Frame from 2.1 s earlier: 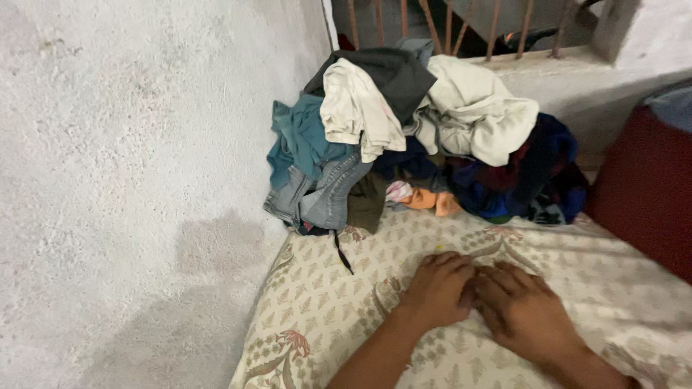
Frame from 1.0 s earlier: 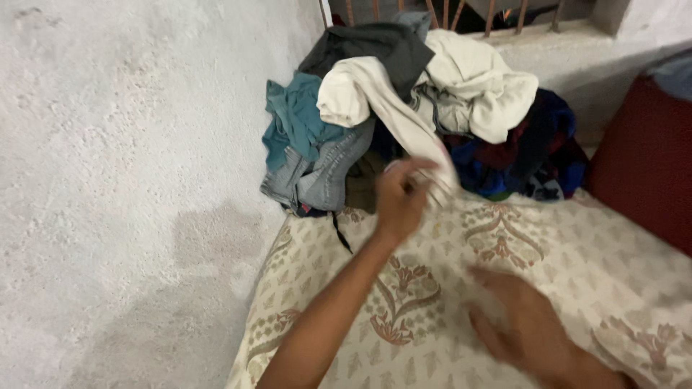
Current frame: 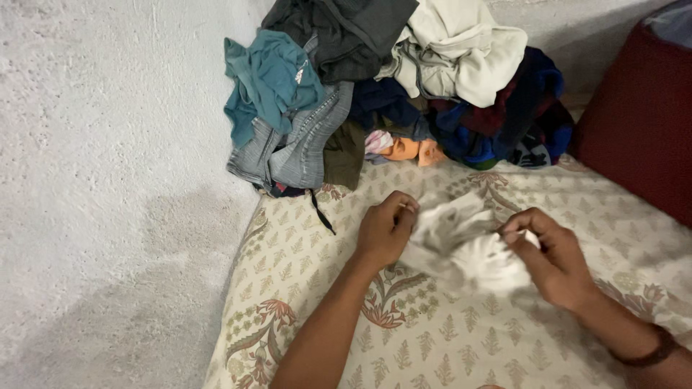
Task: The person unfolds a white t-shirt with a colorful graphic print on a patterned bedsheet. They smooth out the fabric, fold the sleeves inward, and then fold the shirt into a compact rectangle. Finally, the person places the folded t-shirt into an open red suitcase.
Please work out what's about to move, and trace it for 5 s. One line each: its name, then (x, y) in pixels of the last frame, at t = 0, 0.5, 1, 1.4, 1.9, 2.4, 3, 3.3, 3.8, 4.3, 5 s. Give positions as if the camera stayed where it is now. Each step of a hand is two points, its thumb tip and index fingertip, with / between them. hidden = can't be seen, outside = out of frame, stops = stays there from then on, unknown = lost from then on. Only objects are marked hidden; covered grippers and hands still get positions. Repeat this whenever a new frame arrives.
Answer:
white t-shirt with colorful print: (467, 246) (461, 265) (470, 271) (485, 290) (486, 301) (489, 298) (488, 288) (490, 284) (495, 277) (488, 285) (494, 281)
left hand: (412, 211)/(415, 210) (438, 236)/(428, 230) (425, 219)/(413, 224) (440, 256)/(441, 242) (444, 272)/(457, 256) (454, 270)/(447, 255) (432, 238)/(414, 231) (432, 254)/(414, 242) (443, 249)/(419, 238) (439, 241)/(431, 237) (429, 252)/(422, 240)
right hand: (510, 238)/(504, 233) (491, 281)/(461, 257) (496, 278)/(485, 292) (488, 264)/(475, 242) (486, 284)/(468, 258) (494, 267)/(511, 254) (493, 256)/(494, 247) (530, 218)/(534, 217) (570, 191)/(582, 194) (499, 243)/(500, 219) (544, 210)/(550, 196)

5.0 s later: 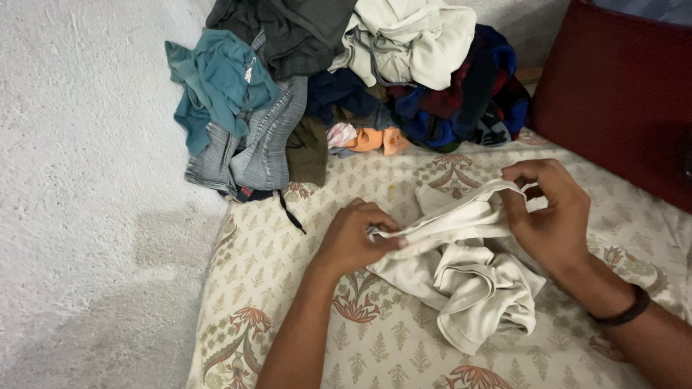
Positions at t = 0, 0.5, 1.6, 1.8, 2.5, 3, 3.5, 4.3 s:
white t-shirt with colorful print: (460, 265) (449, 254) (423, 271) (424, 275) (506, 349) (530, 366) outside outside
left hand: (401, 242)/(393, 231) (356, 187)/(357, 193) (393, 231)/(382, 224) (395, 249)/(380, 228) (320, 283)/(318, 276) (339, 310)/(321, 286) (382, 289)/(405, 291) (459, 369)/(459, 342)
right hand: (504, 188)/(508, 173) (489, 201)/(489, 189) (435, 290)/(441, 269) (447, 305)/(455, 288) outside/(679, 290) outside outside outside/(522, 385)

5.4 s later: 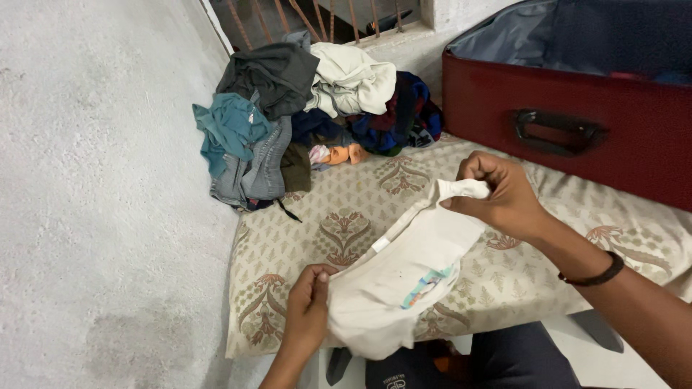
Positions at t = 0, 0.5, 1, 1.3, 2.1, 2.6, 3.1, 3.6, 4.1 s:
white t-shirt with colorful print: (405, 276) (408, 282) (411, 285) (409, 289) (408, 232) (433, 225) (478, 301) (436, 249) (425, 233)
left hand: (326, 274)/(336, 278) (352, 313)/(348, 296) (329, 296)/(334, 299) (336, 315)/(339, 314) (312, 223)/(318, 227) (290, 211)/(268, 181) (300, 254)/(206, 250) (345, 174)/(310, 151) (359, 180)/(346, 181)
right hand: (449, 205)/(468, 196) (471, 226)/(470, 211) (482, 235)/(479, 228) (494, 227)/(492, 222) (530, 176)/(521, 161) (543, 168)/(612, 124) (609, 180)/outside (466, 155)/(499, 105) (435, 171)/(444, 155)

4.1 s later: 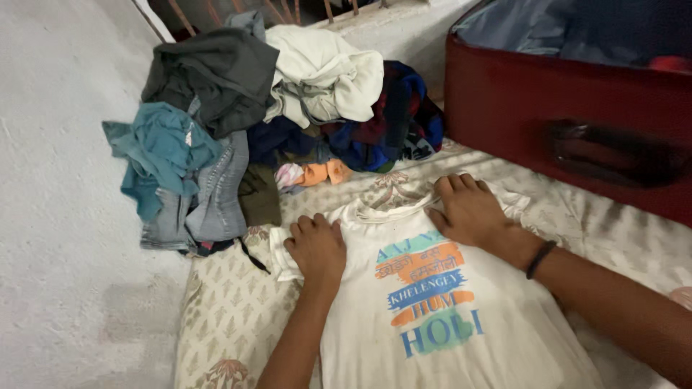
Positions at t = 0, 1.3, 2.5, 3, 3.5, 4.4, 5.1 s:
white t-shirt with colorful print: (426, 294) (407, 299) (407, 306) (411, 307) (409, 300) stops
left hand: (337, 225)/(321, 226) (332, 209)/(328, 206) (383, 244)/(365, 221) (386, 244)/(368, 221) (431, 201)/(428, 189) (426, 197)/(422, 183) (473, 228)/(463, 205)
right hand: (434, 212)/(443, 190) (424, 200)/(424, 187) (418, 229)/(422, 212) (449, 201)/(446, 184) (453, 186)/(452, 177) (494, 213)/(491, 182) (491, 206)/(502, 204)

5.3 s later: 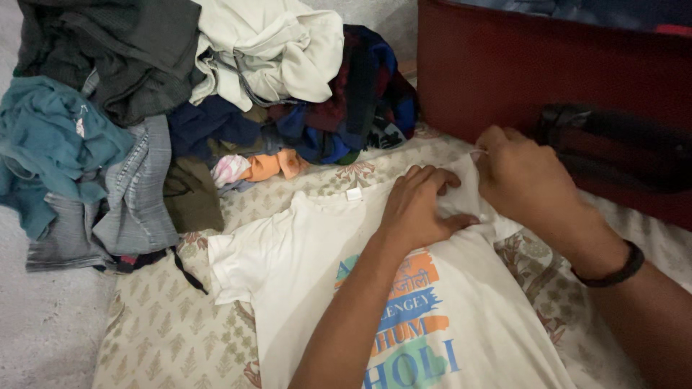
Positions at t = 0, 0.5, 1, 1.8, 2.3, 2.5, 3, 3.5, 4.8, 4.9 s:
left hand: (471, 221)/(454, 185) (493, 241)/(453, 175) (440, 206)/(442, 194) (453, 257)/(446, 221) (452, 194)/(444, 189) (444, 181)/(434, 179) (415, 192)/(409, 193) (407, 207)/(393, 215) (422, 172)/(418, 159) (427, 172)/(427, 164)
right hand: (485, 161)/(489, 153) (477, 145)/(487, 116) (430, 192)/(424, 167) (438, 218)/(416, 214) (469, 189)/(453, 178) (481, 241)/(471, 219) (487, 255)/(472, 235) (483, 257)/(472, 241) (464, 210)/(465, 200) (457, 222)/(453, 211)

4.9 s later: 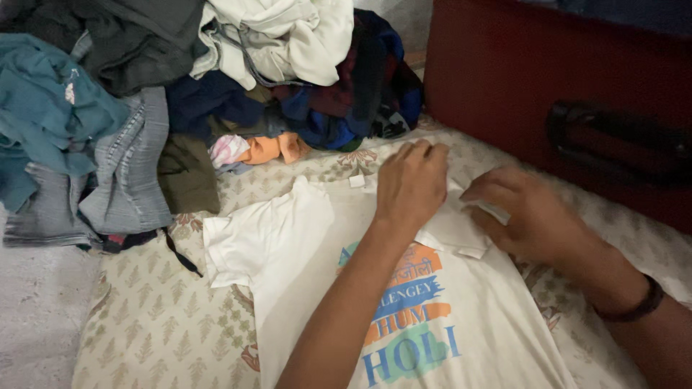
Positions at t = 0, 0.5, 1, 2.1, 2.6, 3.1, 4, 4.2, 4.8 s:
white t-shirt with colorful print: (394, 298) (394, 295) (396, 292) (395, 308) (403, 310) (398, 305) (409, 327) stops
left hand: (440, 162)/(441, 155) (442, 189)/(446, 179) (450, 186)/(450, 172) (498, 209)/(489, 209) (503, 200)/(492, 202) (509, 212)/(504, 213) outside outside outside
right hand: (470, 215)/(468, 203) (480, 231)/(469, 225) (493, 227)/(477, 209) (532, 326)/(558, 310) outside outside outside outside outside

